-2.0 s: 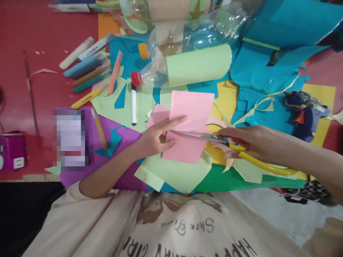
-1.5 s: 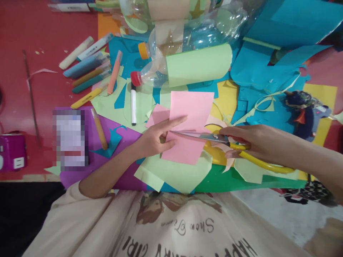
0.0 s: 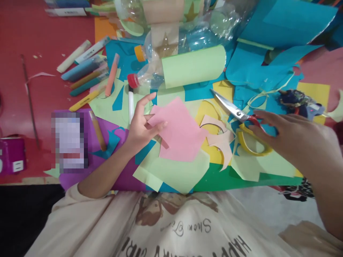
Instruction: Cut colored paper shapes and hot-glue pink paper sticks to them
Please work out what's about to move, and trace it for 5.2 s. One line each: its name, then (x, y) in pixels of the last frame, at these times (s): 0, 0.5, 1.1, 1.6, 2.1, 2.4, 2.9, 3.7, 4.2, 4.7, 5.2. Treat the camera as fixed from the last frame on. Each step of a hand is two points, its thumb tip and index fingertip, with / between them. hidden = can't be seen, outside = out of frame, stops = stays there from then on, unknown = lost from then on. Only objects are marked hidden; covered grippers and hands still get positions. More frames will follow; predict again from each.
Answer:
small pink paper piece: (171, 123) (178, 130) (186, 141) (188, 142) (182, 117) (178, 123) (181, 130) (179, 126) stops
left hand: (170, 124)/(156, 97) (183, 138)/(183, 110) (175, 120)/(175, 124) (175, 123)/(174, 127) (162, 109)/(157, 93) (174, 118)/(171, 110) (173, 120)/(178, 114) (172, 125)/(182, 120) (179, 128)/(181, 122) (180, 128)/(181, 126) (178, 126)/(179, 123)
right hand: (251, 124)/(255, 113) (186, 129)/(182, 127) (188, 128)/(187, 131) (188, 131)/(189, 134) (196, 111)/(199, 111) (187, 118)/(191, 115) (188, 120)/(182, 117) (185, 121)/(180, 120) (184, 126)/(179, 122) (185, 125)/(181, 127) (184, 126)/(180, 124)

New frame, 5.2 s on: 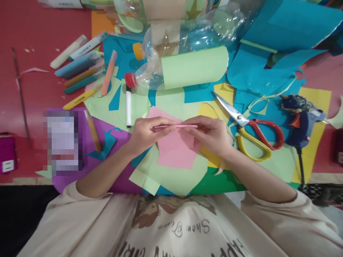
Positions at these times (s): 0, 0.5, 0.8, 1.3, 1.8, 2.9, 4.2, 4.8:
left hand: (177, 129)/(177, 126) (175, 127)/(177, 125) (173, 125)/(175, 122) (171, 123)/(173, 119) (174, 128)/(177, 123) (179, 127)/(180, 124) (177, 125)/(179, 121) (175, 125)/(177, 120)
right hand: (183, 129)/(178, 127) (184, 127)/(182, 125) (186, 125)/(185, 121) (189, 122)/(189, 119) (186, 126)/(185, 122) (185, 126)/(183, 126) (186, 126)/(185, 121) (188, 124)/(187, 122)

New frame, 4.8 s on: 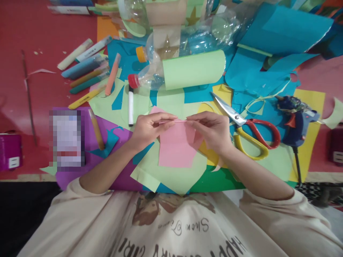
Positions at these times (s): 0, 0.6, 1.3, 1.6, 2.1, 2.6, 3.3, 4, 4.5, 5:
small pink paper piece: (178, 131) (179, 132) (178, 135) (178, 136) (175, 136) (177, 134) (178, 138) (179, 135) (180, 133) (180, 131)
left hand: (176, 123)/(177, 119) (172, 119)/(174, 117) (176, 124)/(180, 122) (176, 124)/(180, 121) (174, 125)/(179, 123) (176, 126)/(180, 124) (179, 128)/(183, 126) (178, 127)/(182, 124) (176, 122)/(180, 121) (176, 124)/(178, 119)
right hand: (187, 123)/(186, 121) (188, 121)/(188, 119) (185, 126)/(184, 123) (185, 125)/(186, 123) (185, 127)/(184, 126) (183, 129)/(183, 124) (183, 128)/(181, 128) (182, 124)/(182, 124) (186, 122)/(186, 128) (185, 124)/(185, 124)

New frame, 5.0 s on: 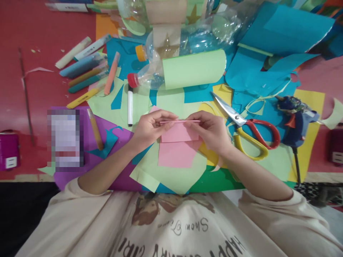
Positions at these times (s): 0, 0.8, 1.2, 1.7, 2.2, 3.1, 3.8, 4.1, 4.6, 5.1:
small pink paper piece: (180, 131) (179, 131) (179, 129) (180, 128) (189, 128) (189, 130) (187, 130) (186, 131) (185, 131) (184, 130)
left hand: (176, 124)/(178, 119) (176, 123)/(179, 121) (176, 124)/(179, 122) (176, 124)/(179, 121) (181, 134)/(183, 136) (186, 158)/(185, 107) (187, 152)/(189, 110) (188, 157)/(189, 111) (185, 157)/(188, 111) (186, 152)/(188, 111)
right hand: (185, 124)/(185, 124) (185, 122)/(185, 128) (185, 124)/(182, 124) (185, 124)/(185, 121) (184, 121)/(192, 131) (181, 126)/(185, 133) (178, 130)/(186, 136) (177, 134)/(182, 139) (177, 133)/(177, 140) (174, 135)/(186, 138)

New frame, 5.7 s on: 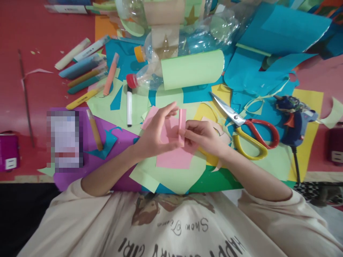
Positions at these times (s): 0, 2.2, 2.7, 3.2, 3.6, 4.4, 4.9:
small pink paper piece: (182, 128) (175, 128) stops
blue hot glue gun: (296, 114) hidden (313, 103) (317, 113) (229, 127) (220, 122) (218, 126)
left hand: (184, 147)/(181, 108) (176, 127)/(172, 130) (175, 127)/(172, 130) stops

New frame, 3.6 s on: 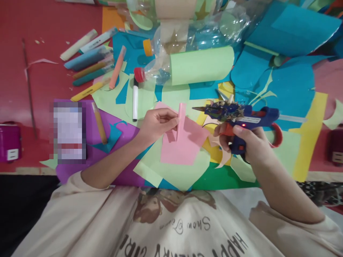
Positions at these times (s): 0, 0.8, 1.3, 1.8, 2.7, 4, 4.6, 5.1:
small pink paper piece: (181, 121) (181, 122) (181, 121) (181, 120) (180, 118) (175, 113) stops
blue hot glue gun: (242, 119) (234, 114) (231, 119) (230, 125) (227, 134) (224, 140) (309, 111) (309, 115)
left hand: (184, 121)/(179, 123) (186, 120)/(180, 123) (184, 121)/(180, 123) (183, 119)/(179, 122) (181, 117)/(177, 120) (176, 111)/(172, 113) (175, 108)/(169, 112) (175, 108)/(170, 112)
right hand: (231, 127)/(223, 132) (221, 123)/(218, 130) (218, 126)/(215, 134) (216, 132)/(214, 140) (213, 141)/(212, 146) (212, 148)/(210, 154) (303, 111)/(300, 126) (309, 118)/(315, 134)

